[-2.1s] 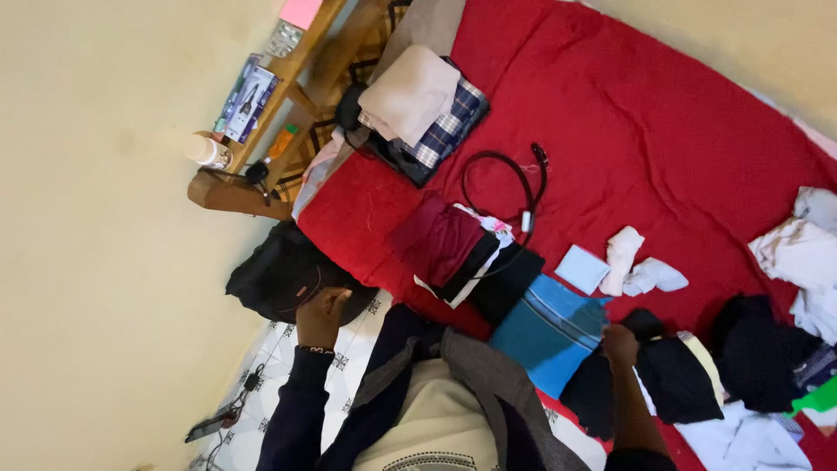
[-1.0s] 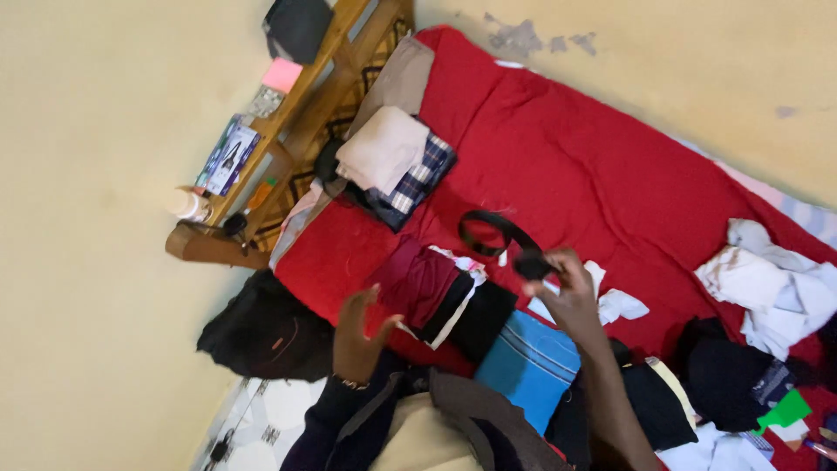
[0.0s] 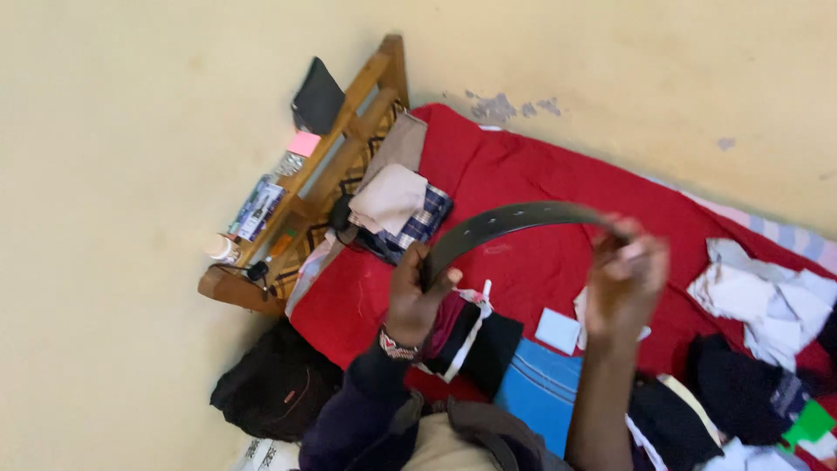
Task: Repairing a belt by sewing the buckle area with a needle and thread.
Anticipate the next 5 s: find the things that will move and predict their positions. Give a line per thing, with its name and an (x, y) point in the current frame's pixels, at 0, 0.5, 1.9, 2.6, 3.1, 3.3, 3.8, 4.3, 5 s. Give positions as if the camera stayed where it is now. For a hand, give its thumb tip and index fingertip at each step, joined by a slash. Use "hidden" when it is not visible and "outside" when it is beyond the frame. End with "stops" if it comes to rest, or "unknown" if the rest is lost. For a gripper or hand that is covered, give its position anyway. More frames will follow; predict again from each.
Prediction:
black belt with silver buckle: (517, 220) (445, 263) (425, 301) (424, 324) (351, 352) (372, 346) (390, 369) (380, 351) (373, 362)
left hand: (457, 272)/(433, 271) (481, 316)/(476, 298) (399, 297)/(420, 266) (396, 341)/(386, 311) (364, 387)/(364, 366) (344, 347)/(344, 328) unknown
right hand: (642, 253)/(635, 255) (472, 302)/(456, 286) (442, 352)/(450, 319) (441, 355)/(448, 321) (386, 395)/(386, 355) (392, 387)/(396, 348) (395, 386)/(390, 355) (400, 386)/(405, 355) (403, 375)/(400, 351)

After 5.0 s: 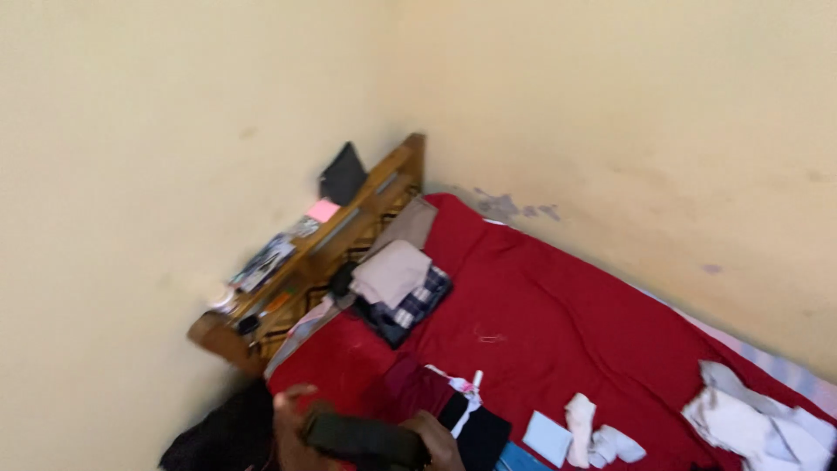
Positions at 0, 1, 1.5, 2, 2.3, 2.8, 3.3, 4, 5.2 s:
black belt with silver buckle: (364, 440) (431, 417) (426, 428) (420, 428) (408, 426) (396, 411) (403, 411) (411, 398) (407, 388)
left hand: (314, 406)/(327, 393) (365, 388)/(400, 396) (380, 415)/(384, 440) (424, 403)/(429, 422) (413, 431)/(413, 441) (368, 402)/(388, 423) (390, 432)/(397, 415) (402, 409)/(414, 393) (397, 400)/(415, 393)
right hand: (395, 452)/(395, 426) (446, 463)/(439, 406) (463, 400)/(432, 403) (438, 404)/(429, 387) (420, 398)/(416, 386) (528, 453)/(529, 446) (524, 461)/(528, 462) (445, 421)/(445, 419) (436, 398)/(420, 376)

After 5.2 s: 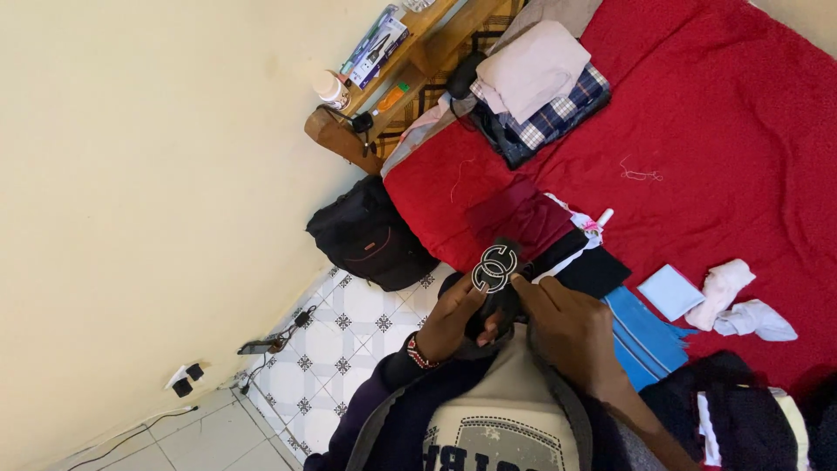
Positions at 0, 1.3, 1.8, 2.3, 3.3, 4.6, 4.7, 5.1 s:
black belt with silver buckle: (497, 277) (485, 272) (482, 271) (482, 270) (443, 265) (483, 268) (491, 272) (495, 285)
left hand: (482, 288)/(505, 285) (480, 286)/(481, 282) (474, 282)/(479, 283) (472, 280)/(479, 280) (486, 296)/(471, 276) (472, 295)/(486, 275) (478, 296)/(491, 277) (502, 318)/(500, 282)
right hand: (531, 304)/(517, 277) (509, 297)/(509, 288) (544, 312)/(547, 291) (509, 305)/(508, 300) (491, 302)/(494, 290) (516, 368)/(501, 358) (514, 358)/(495, 350) (512, 276)/(496, 269)

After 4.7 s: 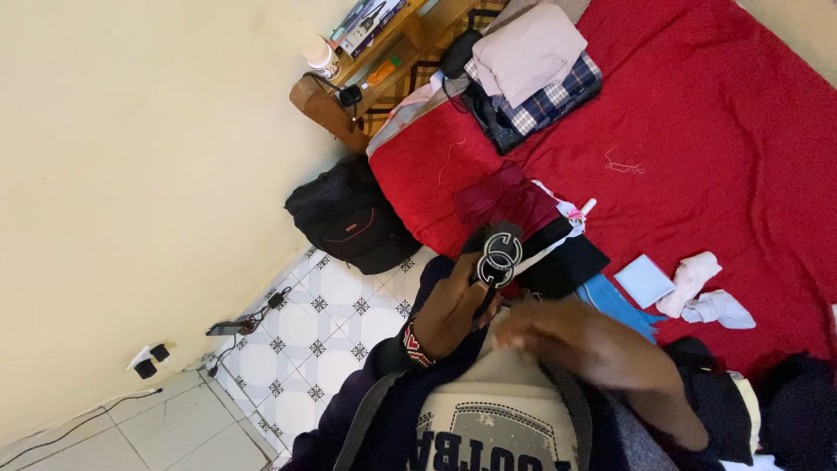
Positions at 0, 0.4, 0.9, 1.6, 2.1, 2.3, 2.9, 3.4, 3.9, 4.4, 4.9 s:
black belt with silver buckle: (494, 258) (499, 270) (504, 280) (495, 261) (498, 266) (493, 265) (485, 265) (510, 277) (498, 264) (495, 273) (502, 277)
needle with white thread: hidden hidden hidden (541, 290) hidden hidden hidden (551, 311) (612, 308) (586, 305) (561, 303)
left hand: (481, 280)/(493, 263) (506, 303)/(503, 268) (519, 320)/(506, 271) (500, 299)/(501, 279) (509, 308)/(498, 262) (507, 308)/(498, 267) (511, 317)/(507, 268) (512, 315)/(521, 272) (501, 295)/(511, 276) (487, 283)/(501, 273) (501, 302)/(506, 287)
right hand: (520, 343)/(501, 334) (524, 262)/(506, 254) (513, 276)/(505, 259) (564, 294)/(557, 287) (553, 346)/(549, 337) (571, 312)/(558, 315) (514, 274)/(504, 279) (575, 305)/(572, 310) (695, 300)/(673, 298) (563, 286)/(548, 281) (524, 293)/(515, 283)

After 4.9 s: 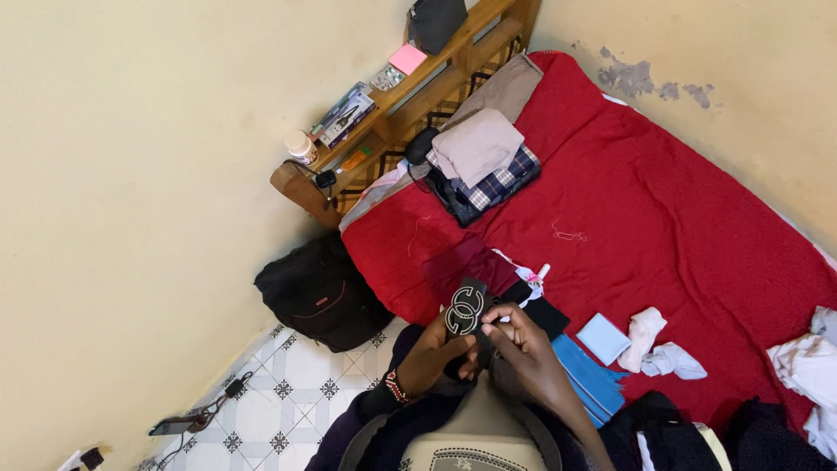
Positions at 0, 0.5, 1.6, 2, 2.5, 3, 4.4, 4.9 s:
black belt with silver buckle: (468, 318) (468, 310) (481, 324) (486, 330) (488, 329) (485, 315) (496, 317) (485, 313)
needle with white thread: (522, 337) (501, 337) (520, 331) (512, 324) (513, 325) (513, 322) (516, 321) (512, 336)
left hand: (469, 341)/(472, 328) (484, 336)/(476, 317) (484, 344)/(479, 337) (491, 353)/(485, 342) (499, 354)/(503, 327) (482, 342)/(489, 315) (493, 345)/(495, 299) (487, 338)/(489, 306)
right hand: (489, 329)/(480, 322) (492, 346)/(489, 333) (514, 334)/(511, 327) (506, 327)/(499, 320) (503, 327)/(497, 321) (507, 322)/(500, 319) (532, 336)/(532, 320) (509, 349)/(507, 337)

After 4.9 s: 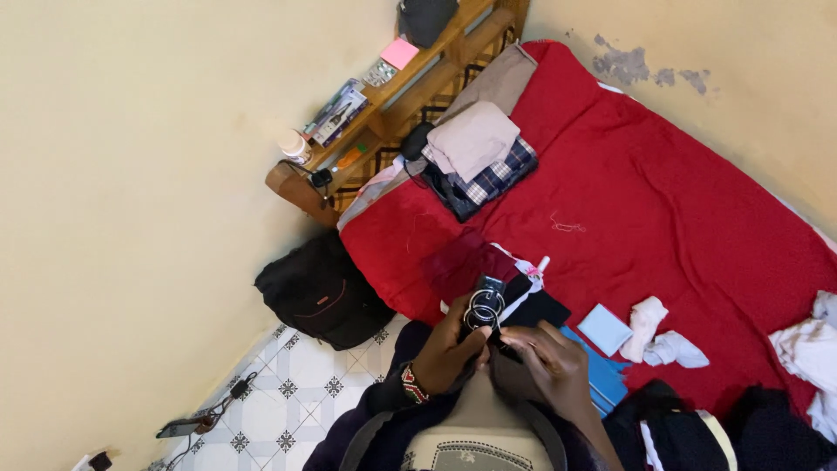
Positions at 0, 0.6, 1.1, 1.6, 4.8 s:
black belt with silver buckle: (484, 307) (476, 298) (451, 288) (406, 265) (272, 329)
needle with white thread: (512, 330) (509, 348) (498, 358) (531, 360) hidden
left hand: (486, 332)/(488, 300) (484, 319)/(474, 281) (455, 294)/(452, 285) (410, 279)/(406, 270) outside/(183, 406)
right hand: (509, 342)/(506, 330) (502, 353)/(501, 340) (498, 365)/(497, 348) (543, 373)/(544, 359) outside

